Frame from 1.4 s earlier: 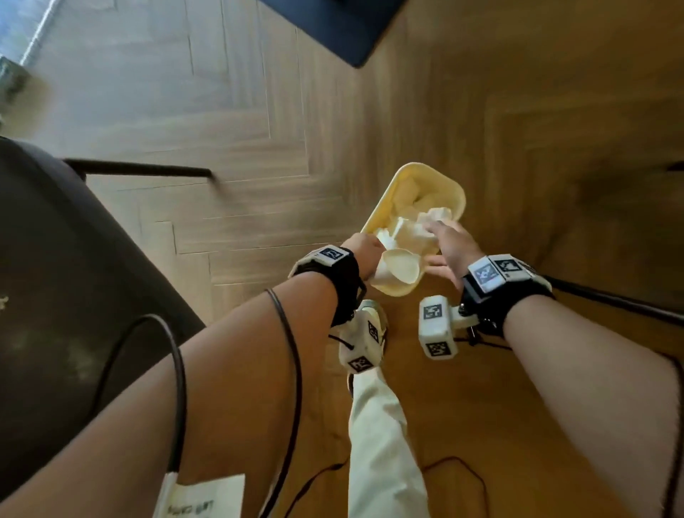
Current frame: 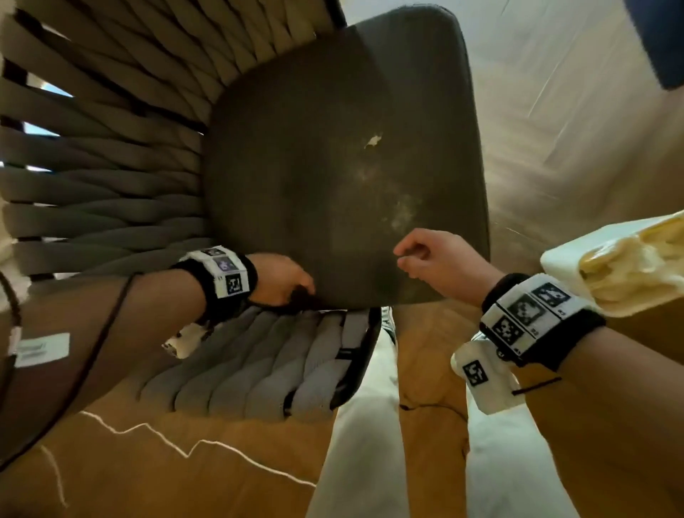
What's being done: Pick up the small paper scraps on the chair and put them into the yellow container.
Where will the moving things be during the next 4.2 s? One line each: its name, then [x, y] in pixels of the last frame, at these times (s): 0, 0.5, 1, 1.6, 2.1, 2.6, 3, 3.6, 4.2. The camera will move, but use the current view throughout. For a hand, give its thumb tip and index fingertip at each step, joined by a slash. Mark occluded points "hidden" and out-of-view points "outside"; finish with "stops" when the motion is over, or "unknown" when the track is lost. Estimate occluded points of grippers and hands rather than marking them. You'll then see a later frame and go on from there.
small paper scrap: [373, 140] [373, 140] [373, 140] [373, 140] [373, 140] [373, 140] [477, 183] [639, 251] hidden
left hand: [299, 291]/[313, 290] [310, 301]/[312, 306] [413, 221]/[413, 211] [527, 171]/[526, 161] [531, 203]/[533, 201] [380, 171]/[376, 167] [388, 138]/[383, 148] [605, 215]/[609, 207] [573, 202]/[580, 202]
right hand: [401, 257]/[397, 253] [358, 272]/[354, 272] [418, 196]/[396, 205] [680, 288]/[677, 282] [682, 257]/[665, 258] [485, 236]/[475, 238] [438, 203]/[430, 206] [654, 238]/[651, 240] outside

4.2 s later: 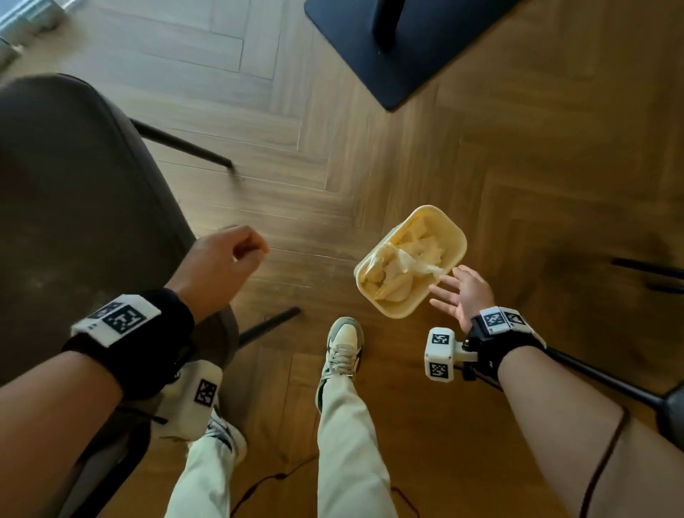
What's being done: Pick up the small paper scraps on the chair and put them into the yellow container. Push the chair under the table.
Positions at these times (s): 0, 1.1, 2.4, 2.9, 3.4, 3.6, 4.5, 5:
gray chair with woven backrest: [69, 235] [69, 235] [104, 297] [110, 276] [132, 225] [154, 186] [258, 72] [275, 61]

